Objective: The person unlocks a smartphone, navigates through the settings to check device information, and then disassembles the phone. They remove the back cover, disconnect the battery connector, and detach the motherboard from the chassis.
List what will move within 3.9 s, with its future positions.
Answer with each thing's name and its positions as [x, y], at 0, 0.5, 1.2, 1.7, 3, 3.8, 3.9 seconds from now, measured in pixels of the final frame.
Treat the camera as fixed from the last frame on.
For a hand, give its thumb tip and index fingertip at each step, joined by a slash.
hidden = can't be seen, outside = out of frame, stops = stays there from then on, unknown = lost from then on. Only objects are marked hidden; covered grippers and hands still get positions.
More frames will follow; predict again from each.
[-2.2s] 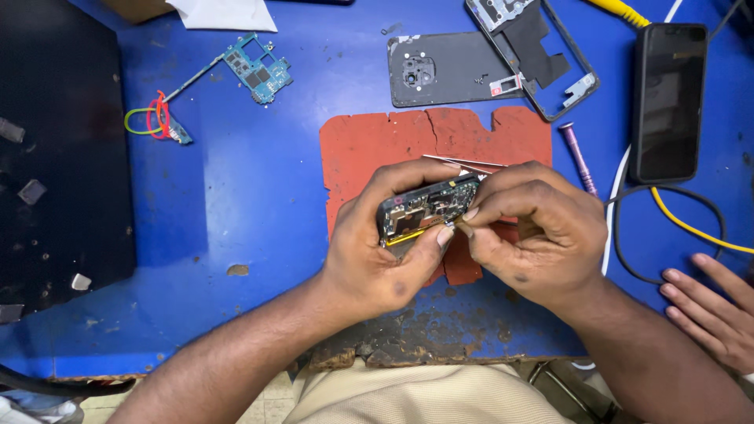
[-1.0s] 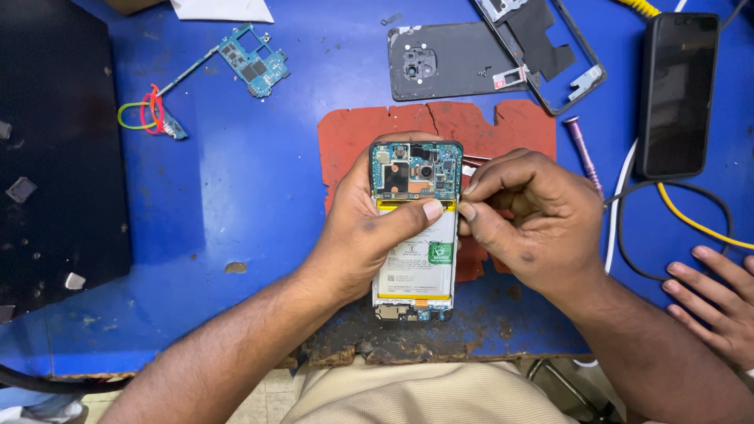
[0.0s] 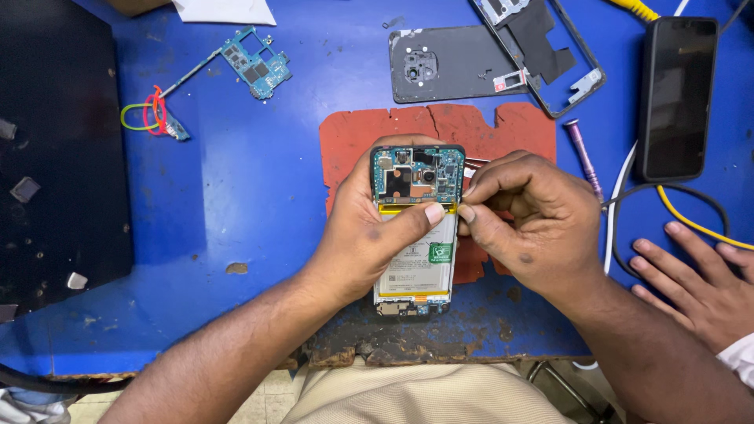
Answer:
opened smartphone with exposed battery: [416, 231] [415, 230] [422, 229] [425, 227] [454, 187] [448, 168] [448, 169]
left hand: [438, 208]/[435, 150] [422, 206]/[432, 149] [426, 195]/[438, 157] [429, 199]/[438, 158] [407, 167]/[421, 145] [390, 126]/[397, 124] [387, 124]/[396, 121]
right hand: [469, 212]/[476, 193] [470, 211]/[480, 188] [463, 205]/[480, 184] [455, 200]/[480, 178] [469, 205]/[482, 181] [453, 213]/[470, 137] [448, 225]/[465, 152]

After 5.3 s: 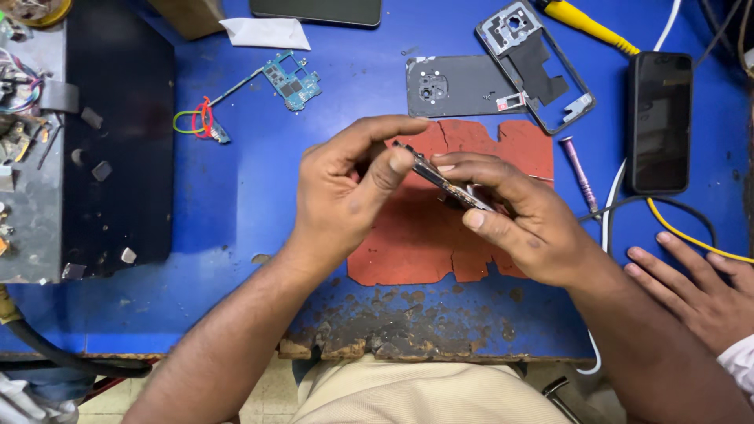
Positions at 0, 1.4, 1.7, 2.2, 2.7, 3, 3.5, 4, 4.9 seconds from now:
opened smartphone with exposed battery: [450, 188] [381, 143] [385, 143] [390, 141] [458, 189] [465, 156] [464, 164] [467, 182] [463, 182]
black phone mid-frame: [535, 67] [535, 67] [535, 67] [535, 67] [535, 67] [535, 67] [535, 67] [546, 57] [568, 44]
black USB charging cable: [634, 198] [639, 199] [645, 197] [655, 213] [617, 248] stops
left hand: [414, 154]/[418, 122] [329, 116]/[315, 113] [345, 117]/[323, 121] [345, 125]/[331, 118] [440, 178]/[421, 168] [386, 110]/[414, 76] [428, 159]/[430, 110] [438, 171]/[443, 138] [421, 145]/[442, 139]
right hand: [469, 216]/[449, 175] [454, 226]/[445, 203] [478, 228]/[472, 208] [498, 266]/[489, 244] [481, 200]/[459, 157] [506, 173]/[477, 148] [554, 115]/[583, 47] [544, 113]/[585, 40] [573, 116]/[621, 34]

